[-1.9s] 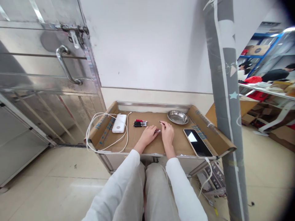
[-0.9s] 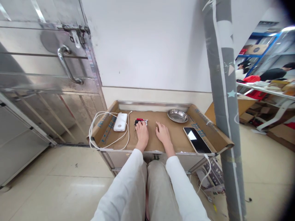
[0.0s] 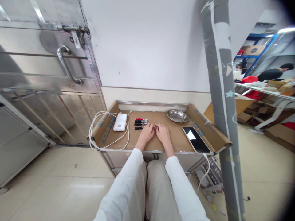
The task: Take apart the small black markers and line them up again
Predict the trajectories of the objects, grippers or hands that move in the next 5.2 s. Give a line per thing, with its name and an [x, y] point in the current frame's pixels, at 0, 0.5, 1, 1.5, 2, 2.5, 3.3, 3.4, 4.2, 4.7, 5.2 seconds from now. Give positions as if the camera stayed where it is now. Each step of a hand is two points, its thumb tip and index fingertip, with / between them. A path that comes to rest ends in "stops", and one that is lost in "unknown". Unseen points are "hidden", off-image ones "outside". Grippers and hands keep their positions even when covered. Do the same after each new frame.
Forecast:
small black marker: [140, 128] [140, 128] [140, 128] [140, 128] [147, 127] [154, 125] stops
left hand: [152, 129]/[154, 129] [153, 129]/[154, 129] [153, 129]/[154, 129] [151, 128]/[152, 127] [147, 126]/[145, 125] [152, 124]/[152, 125] [154, 124]/[154, 122] [154, 124]/[154, 121] [147, 120]/[150, 118] [152, 125]/[154, 125] [151, 126]/[154, 124]

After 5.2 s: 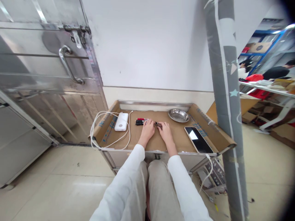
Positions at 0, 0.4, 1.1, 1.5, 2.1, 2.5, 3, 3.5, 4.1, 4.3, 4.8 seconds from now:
small black marker: [140, 125] [140, 125] [140, 125] [140, 125] [139, 124] [153, 124] [156, 124] stops
left hand: [152, 126]/[156, 124] [155, 126]/[156, 126] [153, 125]/[153, 124] [152, 126]/[153, 124] [145, 125]/[145, 123] [154, 126]/[153, 124] [155, 125]/[154, 121] [155, 122]/[154, 119] [154, 122]/[154, 118] [153, 121]/[152, 118] [156, 126]/[156, 124]

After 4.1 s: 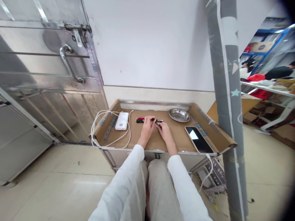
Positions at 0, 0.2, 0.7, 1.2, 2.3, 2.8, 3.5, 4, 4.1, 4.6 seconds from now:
small black marker: [141, 122] [141, 122] [141, 122] [141, 122] [141, 122] [140, 122] [154, 121] [156, 123] stops
left hand: [155, 121]/[154, 118] [153, 120]/[153, 117] [157, 125]/[156, 124] [152, 125]/[154, 123] [154, 125]/[154, 125] [149, 124]/[149, 122] [153, 123]/[152, 122] [156, 123]/[155, 121] [156, 122]/[154, 120] [153, 120]/[152, 117]

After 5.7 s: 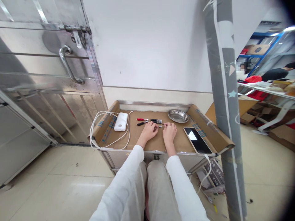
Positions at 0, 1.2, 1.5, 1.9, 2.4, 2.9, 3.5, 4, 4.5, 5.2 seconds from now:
small black marker: [142, 123] [142, 123] [142, 123] [142, 123] [142, 123] [142, 123] [143, 122] [155, 125] stops
left hand: [157, 129]/[157, 128] [152, 126]/[153, 127] [152, 126]/[153, 126] [149, 124]/[150, 124] [148, 124]/[150, 122] [142, 125]/[142, 123] [142, 124]/[143, 122] [157, 126]/[158, 123] [152, 122]/[152, 116] [150, 122]/[151, 120]
right hand: [166, 126]/[165, 125] [161, 126]/[161, 124] [161, 126]/[160, 123] [162, 127]/[159, 127] [161, 127]/[157, 125] [159, 128]/[154, 127] [159, 128]/[155, 127] [159, 126]/[157, 122] [158, 127]/[155, 123] [161, 124]/[159, 123]

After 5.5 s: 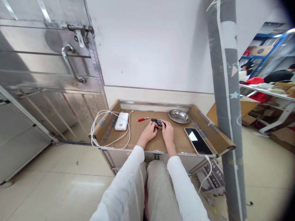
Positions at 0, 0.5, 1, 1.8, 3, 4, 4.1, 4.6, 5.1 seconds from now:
left hand: [155, 129]/[158, 127] [154, 127]/[154, 124] [154, 128]/[155, 126] [153, 126]/[153, 124] [152, 127]/[152, 125] [145, 125]/[144, 120] [145, 125]/[144, 121] [149, 125]/[150, 123] [152, 126]/[154, 125]
right hand: [164, 123]/[161, 122] [164, 123]/[162, 122] [163, 123]/[161, 122] [157, 128]/[155, 126] [162, 128]/[164, 123] [162, 127]/[163, 123] stops

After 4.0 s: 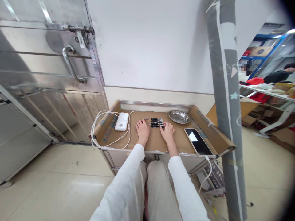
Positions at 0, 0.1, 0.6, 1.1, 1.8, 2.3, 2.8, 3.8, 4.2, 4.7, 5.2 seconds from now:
small red marker: [144, 120] [144, 120] [147, 121] [144, 122] [144, 122] [144, 122] [144, 122] [153, 120] [158, 125] [155, 123] [155, 122]
left hand: [145, 125]/[144, 121] [145, 125]/[144, 121] [149, 125]/[150, 123] [152, 127]/[154, 125] [156, 130]/[156, 129] [153, 127]/[154, 127] [153, 126]/[153, 126] [151, 123]/[151, 122] [157, 125]/[157, 121] [154, 123]/[154, 119] [151, 121]/[150, 118]
right hand: [162, 127]/[163, 124] [162, 127]/[163, 124] [162, 128]/[162, 125] [162, 128]/[162, 125] [162, 128]/[161, 125] [163, 128]/[163, 126] [164, 129]/[161, 128] [162, 127]/[164, 117] [160, 128]/[157, 124] stops

